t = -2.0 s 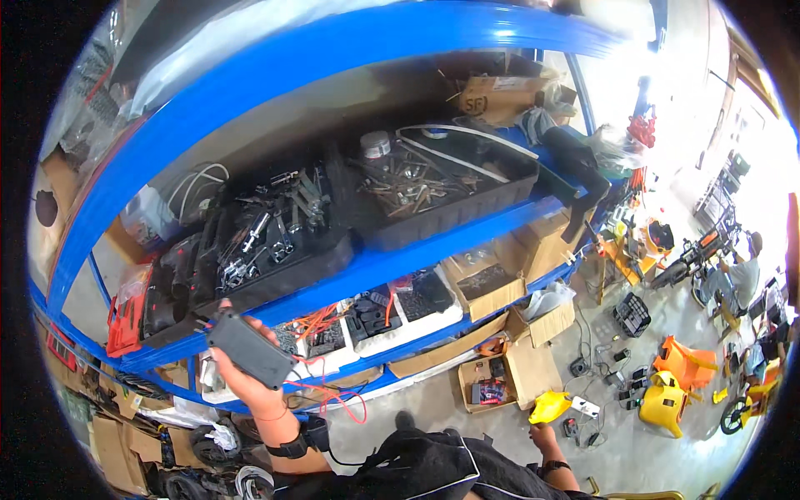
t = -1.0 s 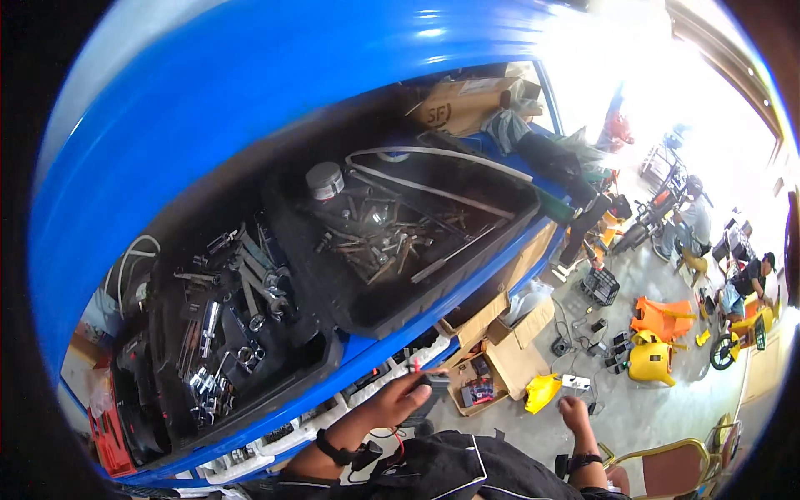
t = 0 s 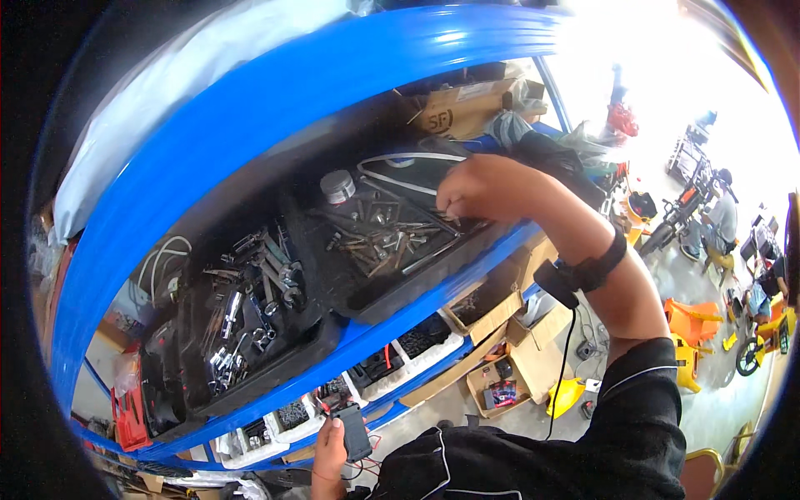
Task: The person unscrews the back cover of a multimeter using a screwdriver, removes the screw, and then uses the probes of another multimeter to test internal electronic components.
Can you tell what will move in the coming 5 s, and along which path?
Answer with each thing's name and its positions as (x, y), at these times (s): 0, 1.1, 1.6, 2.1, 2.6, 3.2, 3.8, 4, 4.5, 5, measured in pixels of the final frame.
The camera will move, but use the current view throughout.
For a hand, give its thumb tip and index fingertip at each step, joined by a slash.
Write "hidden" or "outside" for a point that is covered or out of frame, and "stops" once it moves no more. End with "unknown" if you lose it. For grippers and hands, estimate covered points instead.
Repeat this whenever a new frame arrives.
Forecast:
dark gray multimeter with test leads: (354, 432) (290, 453) (267, 427) (265, 435) (261, 426) (265, 416) (331, 414) (380, 417) (517, 400) (512, 395)
small metal hex key: (454, 222) (407, 288) (338, 452) (332, 451) (322, 449) (309, 443) hidden hidden hidden hidden
dark gray multimeter battery cover: hidden (297, 458) (278, 433) (275, 440) (277, 432) (277, 420) (339, 421) (383, 422) (514, 404) hidden
left hand: (335, 418)/(350, 409) (237, 463)/(260, 389) (207, 437)/(226, 364) (207, 447)/(227, 368) (235, 444)/(229, 378) (228, 419)/(232, 366) (295, 413)/(316, 357) (365, 421)/(391, 382) (528, 377)/(539, 385) (528, 375)/(524, 386)
right hand: (455, 206)/(447, 204) (423, 289)/(410, 291) (386, 457)/(361, 453) (374, 455)/(352, 454) (379, 463)/(344, 453) (379, 461)/(332, 451) (419, 203)/(436, 187) (510, 337)/(526, 338) outside outside

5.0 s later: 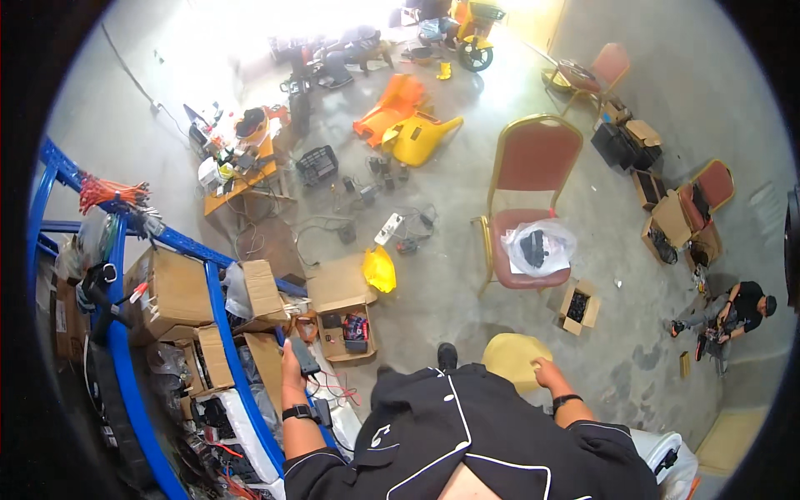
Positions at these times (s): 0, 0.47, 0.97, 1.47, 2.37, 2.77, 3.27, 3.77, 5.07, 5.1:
dark gray multimeter with test leads: (304, 357) (305, 360) (319, 210) (327, 166) (457, 42) (423, 63) (412, 65) (398, 30) (380, 33) (379, 32)
left hand: (286, 339)/(301, 341) (290, 341)/(302, 346) (313, 193)/(323, 205) (326, 142)/(324, 159) (461, 34)/(458, 43) (423, 55)/(421, 65) (399, 61)/(405, 66) (392, 28)/(396, 33) (382, 34)/(380, 38) (382, 33)/(380, 37)
right hand: (535, 373)/(534, 360) (497, 299)/(496, 298) (489, 140)/(480, 147) (490, 172)/(485, 176) (563, 122)/(559, 123) (553, 114)/(555, 116) (497, 37)/(497, 40) (437, 18)/(438, 20) (405, 63)/(408, 65) (402, 62)/(406, 64)

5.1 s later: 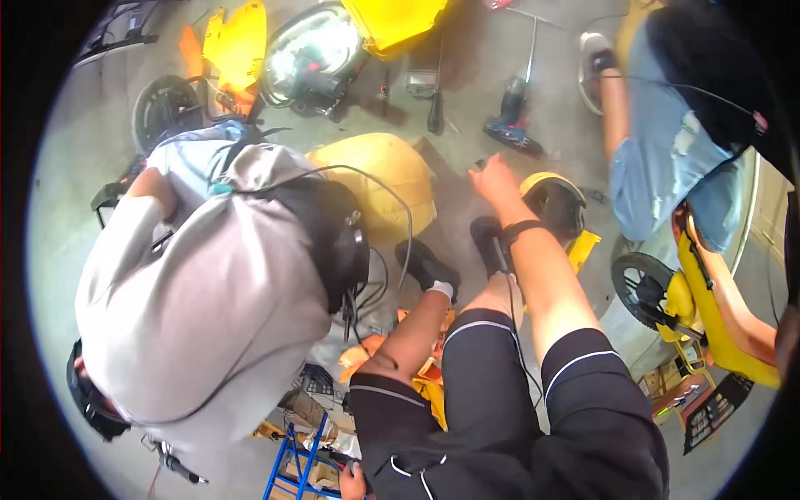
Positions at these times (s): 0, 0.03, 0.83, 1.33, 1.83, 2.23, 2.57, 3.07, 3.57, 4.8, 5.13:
dark gray multimeter with test leads: (356, 471) (353, 472) outside outside outside outside outside outside outside outside outside
orange and black screwdriver: (436, 97) (436, 97) outside outside outside outside outside outside outside outside outside
right hand: (485, 172)/(496, 168) (476, 175)/(489, 170) outside outside outside outside outside outside outside outside outside

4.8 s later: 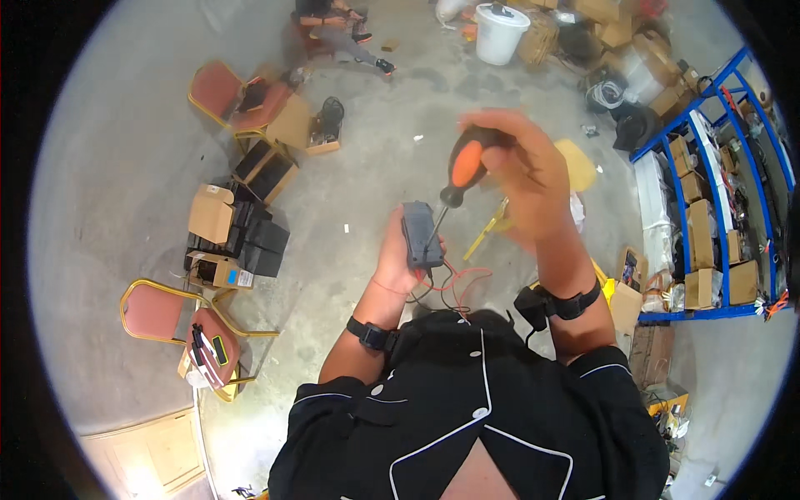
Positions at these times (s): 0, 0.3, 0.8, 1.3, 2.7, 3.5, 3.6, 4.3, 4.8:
dark gray multimeter with test leads: (421, 235) (406, 216) (408, 134) (428, 101) (457, 43) (471, 18) (468, 15) (462, 1) (503, 3)
orange and black screwdriver: (455, 190) (418, 154) (453, 45) (475, 20) outside outside outside outside outside
dark gray multimeter battery cover: (422, 239) (407, 219) (409, 138) (429, 104) (456, 45) (470, 19) (467, 16) (462, 2) (503, 3)
left hand: (400, 208)/(432, 212) (384, 191)/(413, 193) (388, 110)/(417, 115) (415, 80)/(438, 89) (451, 27)/(468, 38) (466, 8)/(480, 17) (465, 4)/(476, 15) outside/(469, 3) (502, 1)/(508, 5)
right hand: (484, 156)/(474, 122) (441, 118)/(428, 94) (466, 21)/(459, 6) (484, 8)/outside outside outside outside outside outside

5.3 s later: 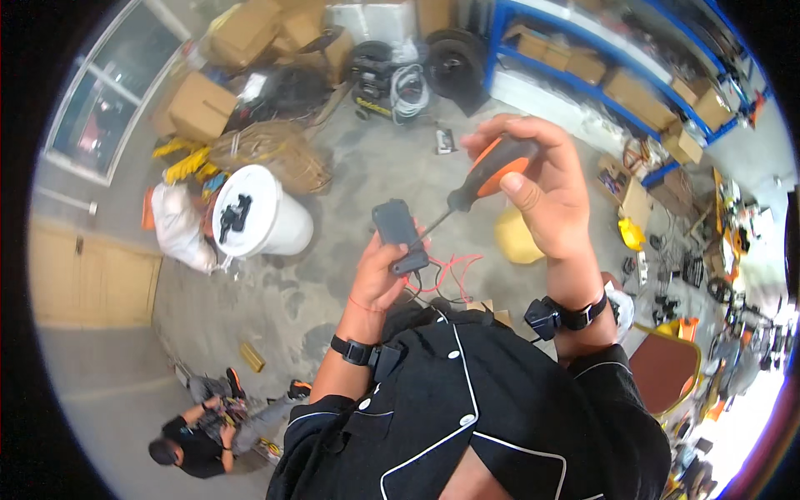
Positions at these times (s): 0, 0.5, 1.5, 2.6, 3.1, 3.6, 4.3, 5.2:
dark gray multimeter with test leads: (400, 236) (441, 116) (523, 40) (586, 12) (618, 28) (640, 42) (644, 49) (646, 46)
orange and black screwdriver: (468, 195) (538, 110) (577, 63) (595, 16) (638, 46) (655, 57) (646, 54) hidden
dark gray multimeter battery cover: (402, 240) (443, 121) (524, 42) (585, 13) (619, 30) (640, 43) (642, 49) (662, 49)
left hand: (403, 248)/(404, 216) (437, 114)/(448, 105) (522, 37)/(531, 39) (585, 7)/(595, 17) (619, 26)/(626, 33) (644, 37)/(646, 48) (650, 49)/(651, 57) (649, 44)/(654, 55)
right hand: (508, 179)/(510, 123) (466, 124)/(467, 115) (534, 43)/(536, 40) (588, 12)/(591, 12) (616, 31)/(618, 29) (636, 41)/(641, 39) (636, 42)/(643, 42) (658, 52)/(663, 48)

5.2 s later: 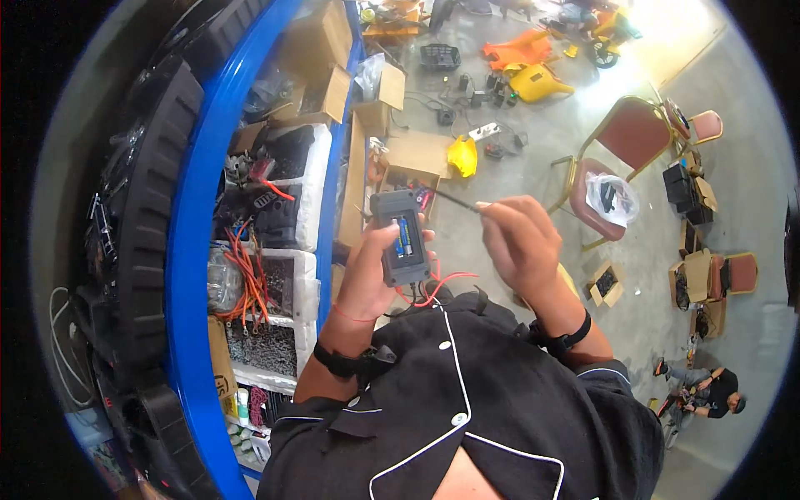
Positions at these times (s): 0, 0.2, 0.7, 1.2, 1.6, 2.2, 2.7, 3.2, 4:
dark gray multimeter with test leads: (401, 237) (407, 241) (420, 221) (413, 218) (391, 238) (329, 371) (316, 365) (311, 364) (336, 289)
orange and black screwdriver: hidden hidden hidden hidden (502, 228) (355, 247) (359, 240) hidden hidden
dark gray multimeter battery cover: (455, 200) (489, 188) (531, 179) (525, 177) (455, 178) (302, 218) (296, 228) (297, 227) (279, 234)
left hand: (392, 227)/(410, 208) (409, 236)/(417, 207) (436, 219)/(436, 198) (426, 209)/(432, 197) (391, 228)/(397, 211) (324, 363)/(314, 349) (309, 358)/(307, 346) (300, 358)/(302, 344) (290, 285)/(326, 255)
right hand: (486, 222)/(485, 208) (518, 211)/(518, 198) (548, 207)/(550, 195) (534, 205)/(539, 192) (485, 186)/(483, 179) (316, 208)/(319, 218) (312, 212)/(317, 207) (304, 217)/(303, 209) (367, 282)/(348, 261)

